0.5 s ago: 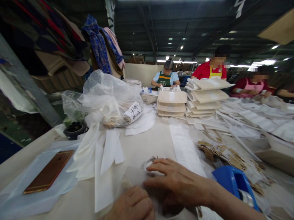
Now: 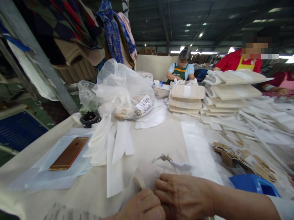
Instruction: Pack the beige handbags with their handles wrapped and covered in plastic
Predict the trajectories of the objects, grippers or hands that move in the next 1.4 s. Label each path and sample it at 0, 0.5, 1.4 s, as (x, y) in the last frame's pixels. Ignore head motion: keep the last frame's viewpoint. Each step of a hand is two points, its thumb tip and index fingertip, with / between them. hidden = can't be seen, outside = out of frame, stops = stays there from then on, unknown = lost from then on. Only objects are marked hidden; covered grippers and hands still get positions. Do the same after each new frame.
beige handbag: (149, 186) (167, 199) (179, 188)
left hand: outside (164, 216)/outside (162, 196)/(174, 184)
right hand: (162, 217)/(168, 211) (171, 176)/(167, 175) (190, 138)/(186, 128)

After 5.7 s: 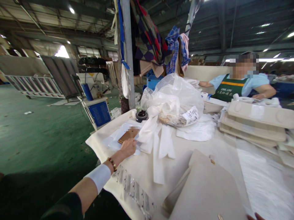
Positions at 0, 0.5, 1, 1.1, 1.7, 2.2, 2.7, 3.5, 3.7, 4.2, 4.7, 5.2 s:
beige handbag: (207, 193) (207, 193) (207, 193) (207, 193) (207, 193) (207, 193) (207, 193) (207, 193) (207, 193) (207, 193) (237, 215) (229, 211)
translucent white wrapping sheet: (126, 142) (130, 138) (159, 116) (216, 157) outside outside outside (216, 218) outside outside outside (214, 219)
left hand: (138, 147)/(136, 145) (135, 132)/(132, 133) (162, 128)/(163, 125) (215, 189)/(234, 184) outside (199, 210)/(216, 206) (187, 161)/(203, 173) (216, 199)/(215, 183) (215, 199)/(212, 182) (217, 202)/(206, 184) (211, 204)/(202, 179) (203, 194)/(199, 170)

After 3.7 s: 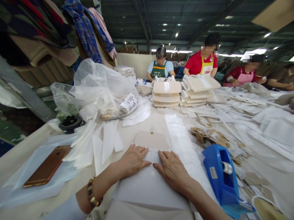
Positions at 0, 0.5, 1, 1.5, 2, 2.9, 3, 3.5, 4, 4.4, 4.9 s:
beige handbag: (151, 180) (151, 180) (151, 175) (150, 175) (150, 181) (153, 169) (155, 167) (150, 202) (152, 211) (154, 210) (155, 214)
translucent white wrapping sheet: (151, 180) (152, 177) (152, 178) (150, 179) (154, 181) (159, 173) (162, 174) (152, 197) (159, 201) (121, 186) (121, 186)
left hand: (150, 163)/(149, 151) (151, 164)/(145, 155) (148, 169)/(141, 155) (143, 166)/(141, 147) (146, 171)/(151, 171) (157, 198)/(160, 160) (158, 197)/(160, 161) (157, 199)/(162, 165) (155, 202)/(155, 181) (155, 211)/(152, 197) (151, 216)/(149, 218)
right hand: (156, 164)/(159, 152) (157, 161)/(158, 155) (157, 165)/(162, 159) (155, 164)/(161, 158) (154, 164)/(161, 159) (151, 131)/(155, 132) (153, 128)/(156, 130) (164, 163)/(155, 163) (159, 168)/(153, 168) (161, 177)/(155, 180) (157, 192)/(155, 195)

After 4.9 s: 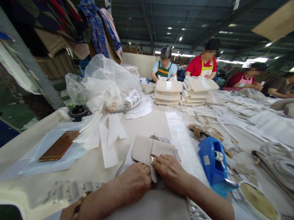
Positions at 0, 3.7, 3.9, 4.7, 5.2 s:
beige handbag: (154, 189) (149, 180) (148, 178) (142, 174) (141, 175)
left hand: (151, 185)/(149, 188) (171, 163)/(163, 157) (165, 161)/(162, 153) (136, 142)/(136, 139) (132, 141)/(129, 139)

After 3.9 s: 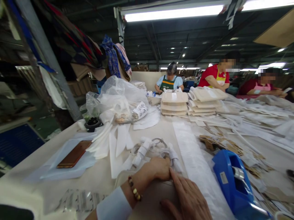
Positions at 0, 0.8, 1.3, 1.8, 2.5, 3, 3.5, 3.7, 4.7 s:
beige handbag: (154, 193) (148, 187) (147, 187) (154, 185) stops
left hand: (172, 174)/(169, 165) (142, 152)/(142, 149) (139, 150)/(136, 148) (132, 163)/(131, 159) (128, 171)/(130, 170) (130, 168)/(134, 160) (139, 162)/(140, 158) (141, 159)/(142, 155) (138, 152)/(136, 153)
right hand: (169, 198)/(170, 170) (162, 194)/(168, 173) (163, 197)/(168, 174) (191, 173)/(185, 172) (180, 179)/(180, 174) (175, 176)/(172, 174) (174, 170)/(172, 171) (175, 170)/(172, 168) (177, 163)/(179, 167)

